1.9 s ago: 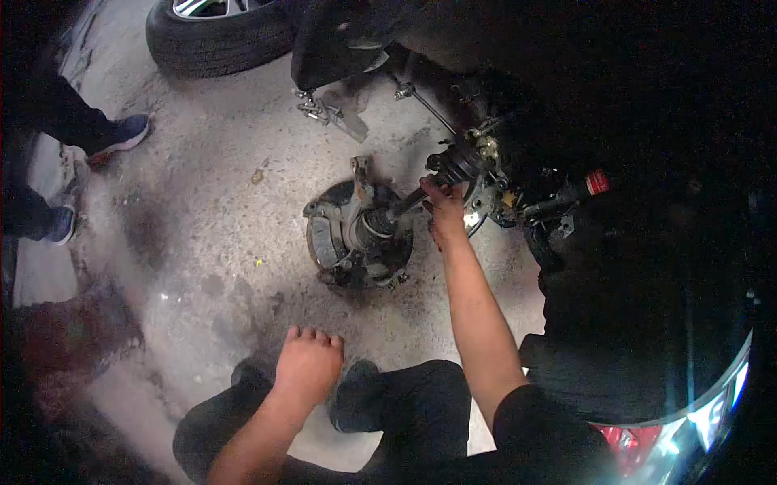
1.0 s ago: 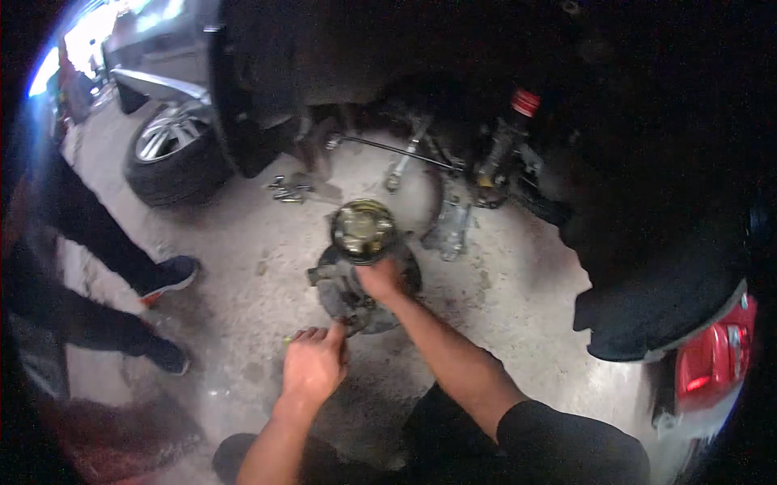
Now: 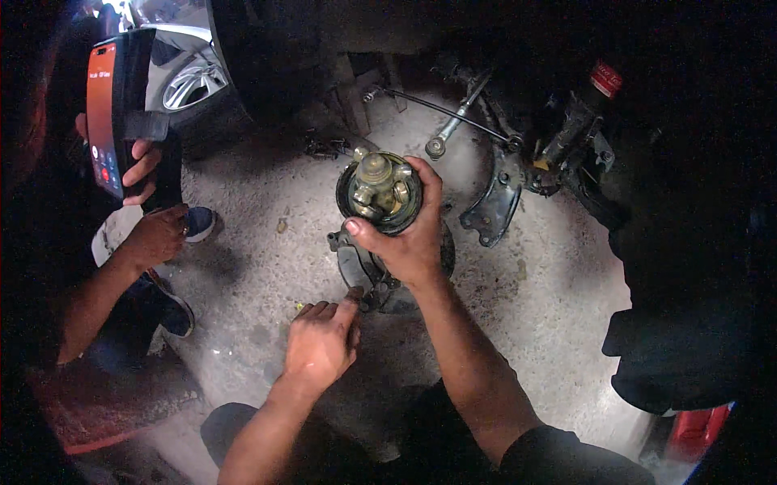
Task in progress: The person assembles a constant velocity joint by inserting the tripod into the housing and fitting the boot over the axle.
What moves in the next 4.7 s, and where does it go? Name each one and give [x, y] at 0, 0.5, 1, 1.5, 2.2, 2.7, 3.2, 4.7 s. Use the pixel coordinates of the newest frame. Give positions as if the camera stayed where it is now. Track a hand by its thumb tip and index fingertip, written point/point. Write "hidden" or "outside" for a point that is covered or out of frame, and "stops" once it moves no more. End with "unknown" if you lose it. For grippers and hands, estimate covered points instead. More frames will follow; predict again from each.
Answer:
drive axle with tripod joint and black rubber boot: [379, 192] [378, 189] [374, 193] [370, 205] [363, 206] [364, 203] [362, 202] [381, 221]
steel roller ring: hidden hidden hidden [359, 229] [333, 243] [339, 234] [340, 220] [367, 245]
left hand: [350, 329]/[357, 289] [352, 311]/[356, 278] [340, 247]/[354, 218] [332, 251]/[341, 237] [314, 266]/[327, 243] [335, 255]/[321, 234] [330, 233]/[319, 210] [349, 237]/[361, 202]
right hand: [351, 223]/[410, 161] [349, 229]/[412, 158] [349, 240]/[405, 158] [351, 250]/[398, 168] [353, 254]/[390, 180] [355, 246]/[392, 176] [352, 248]/[388, 178] [367, 263]/[399, 194]

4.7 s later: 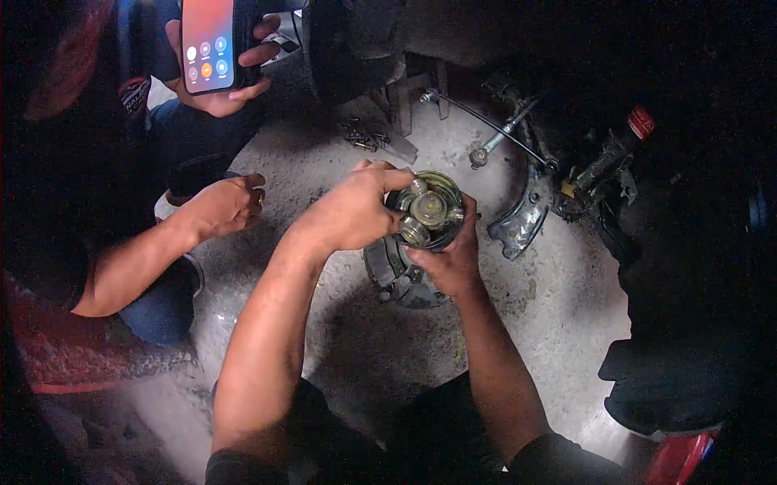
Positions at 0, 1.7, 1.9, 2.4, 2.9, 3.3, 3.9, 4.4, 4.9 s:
drive axle with tripod joint and black rubber boot: [429, 211] [389, 217] [386, 219] [389, 219] [390, 222] [376, 225] [393, 222] [407, 219] [382, 227]
steel roller ring: [413, 230] [361, 239] [360, 242] [365, 242] [365, 244] [346, 248] [365, 243] [385, 241] [355, 248]
left hand: [398, 220]/[414, 190] [352, 224]/[372, 204] [344, 226]/[364, 204] [343, 233]/[374, 206] [347, 246]/[372, 213] [345, 257]/[370, 220] [355, 251]/[373, 221] [364, 243]/[379, 223] [334, 247]/[364, 232]
right hand: [408, 248]/[446, 191] [376, 255]/[416, 191] [375, 257]/[409, 191] [377, 262]/[415, 194] [380, 263]/[414, 195] [374, 263]/[405, 196] [384, 262]/[419, 194] [391, 263]/[429, 193] [378, 264]/[409, 197]

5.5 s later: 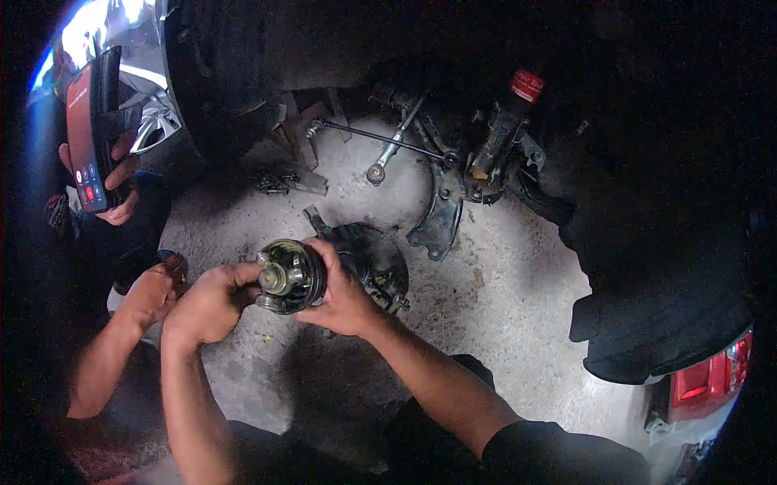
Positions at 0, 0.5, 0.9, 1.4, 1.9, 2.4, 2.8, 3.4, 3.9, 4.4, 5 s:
drive axle with tripod joint and black rubber boot: [289, 276] [294, 272] [306, 265] [304, 264] [304, 260] [302, 259] [304, 255] [306, 253] [301, 254] [304, 247] [304, 248]
steel roller ring: [271, 303] [278, 299] [292, 292] [293, 292] [295, 290] [289, 286] [290, 283] [294, 281] [289, 279] [289, 269] [294, 270]
steel roller ring: hidden hidden [267, 273] [249, 233] [257, 233] [251, 231] [268, 242] [276, 241] [277, 239] [281, 230] [288, 230]
left hand: [253, 301]/[272, 284] [247, 297]/[264, 282] [249, 285]/[258, 269] [243, 245]/[251, 235] [241, 235]/[256, 232] [251, 246]/[243, 240] [260, 256]/[251, 243] [264, 255]/[268, 229] [287, 312]/[269, 224] [301, 290]/[277, 217] [305, 290]/[284, 220]
right hand: [298, 312]/[306, 240] [303, 310]/[313, 235] [306, 307]/[321, 232] [306, 305]/[323, 227] [307, 302]/[322, 226] [303, 301]/[321, 225] [301, 301]/[321, 220] [303, 299]/[322, 219] [305, 297]/[323, 219] [304, 293]/[327, 218] [331, 272]/[340, 216]

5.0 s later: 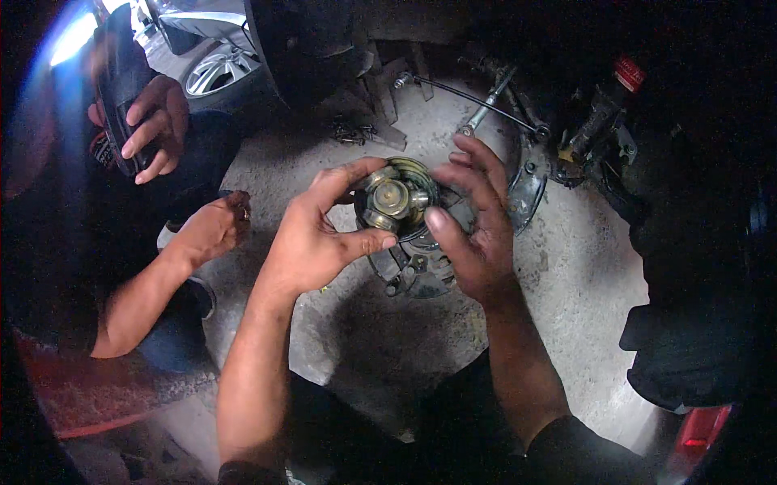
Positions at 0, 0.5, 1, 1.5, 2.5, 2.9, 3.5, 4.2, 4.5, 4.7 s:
drive axle with tripod joint and black rubber boot: [396, 198] [401, 201] [407, 203] [415, 197] [402, 195] [400, 195] [409, 183] [429, 178] stops
steel roller ring: [381, 219] [386, 223] [394, 226] [400, 221] [391, 215] [391, 216] [398, 196] [421, 190] stops
steel roller ring: [380, 176] [384, 178] [394, 181] [394, 179] [386, 175] [385, 175] [394, 156] [417, 153] [416, 150] [413, 148]
steel roller ring: hidden hidden hidden [442, 206] [431, 193] [428, 195] [433, 175] [456, 169] stops
left hand: [390, 243]/[376, 164] [395, 252]/[378, 170] [400, 253]/[389, 172] [404, 244]/[394, 165] [398, 241]/[385, 163] [396, 244]/[381, 160] [382, 233]/[347, 134] [379, 251]/[390, 208] [399, 276]/[415, 230] [397, 278]/[413, 231]
right hand: [421, 227]/[441, 169] [427, 223]/[439, 196] [428, 218]/[436, 186] [435, 214]/[452, 193] [432, 219]/[443, 199] [427, 224]/[441, 187] [399, 234]/[421, 171] [416, 229]/[426, 188] [422, 233]/[437, 186] [421, 232]/[436, 186]

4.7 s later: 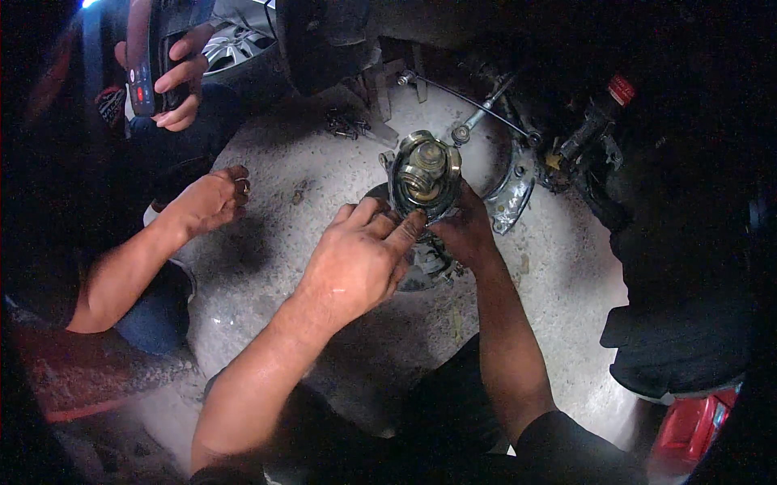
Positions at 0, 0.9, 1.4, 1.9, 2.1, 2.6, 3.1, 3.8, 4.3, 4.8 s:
drive axle with tripod joint and black rubber boot: [426, 173] [425, 163] [419, 159] [430, 147] [451, 141] [465, 142] [478, 138] [506, 139] [509, 141] [517, 154]
steel roller ring: [415, 179] [414, 170] [404, 163] [417, 153] [448, 141] [463, 143] [477, 135] hidden hidden hidden
steel roller ring: [416, 139] [416, 132] [406, 130] [418, 117] [443, 111] [458, 114] [471, 109] hidden hidden hidden
steel roller ring: [453, 162] [452, 153] [441, 149] [456, 137] [480, 131] [495, 132] [506, 130] hidden hidden hidden
left hand: [398, 260]/[417, 214] [398, 252]/[416, 181] [392, 216]/[404, 172] [389, 215]/[390, 168] [388, 221]/[391, 185] [378, 238]/[375, 220] [370, 247]/[373, 224] [363, 249]/[365, 227] [369, 249]/[373, 226] [442, 255]/[446, 244]
right hand: [419, 219]/[434, 178] [409, 210]/[459, 148] [397, 198]/[435, 152] [407, 188]/[438, 147] [422, 180]/[451, 141] [437, 176]/[462, 141] [447, 170]/[473, 141] [478, 164]/[497, 147] [471, 153]/[501, 145] [479, 167]/[505, 163]

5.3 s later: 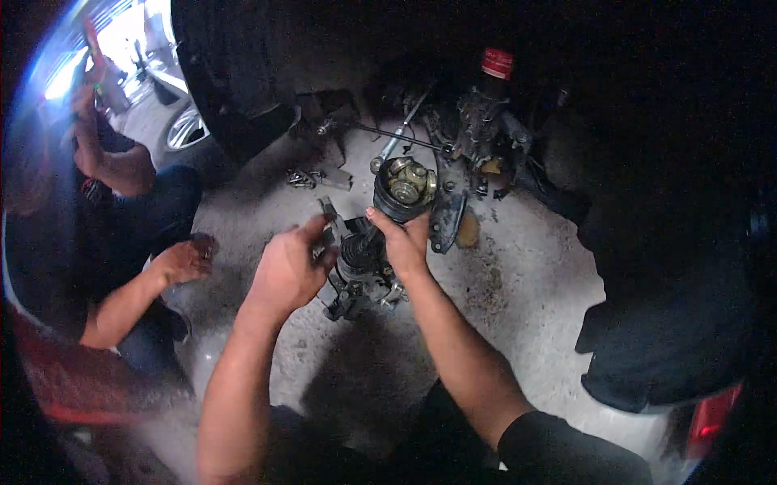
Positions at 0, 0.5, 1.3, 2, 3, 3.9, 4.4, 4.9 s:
drive axle with tripod joint and black rubber boot: [404, 188] [414, 208] [400, 194] [382, 223] [408, 259] [400, 249] [398, 236] [392, 227]
steel roller ring: [404, 192] [402, 195] [397, 201] [375, 236] [404, 281] [396, 268] [392, 253] [388, 243]
steel roller ring: [398, 166] [396, 168] [393, 172] [373, 205] [406, 243] [396, 235] [391, 220] [388, 209]
steel roller ring: [431, 184] [429, 186] [426, 189] [408, 219] [438, 261] [428, 253] [424, 237] [419, 228]
left hand: [333, 253]/[329, 215] [381, 199]/[428, 165] [316, 350]/[310, 266] [318, 300]/[305, 237] [391, 300]/[380, 245] [409, 283]/[378, 281] [400, 271]/[372, 261] [394, 262]/[372, 251]
right hand: [370, 212]/[402, 187] [361, 218]/[401, 189] [365, 218]/[403, 189] [359, 254]/[377, 222] [375, 291]/[386, 261] [416, 268]/[386, 256] [403, 270]/[410, 221] [422, 244]/[427, 217]

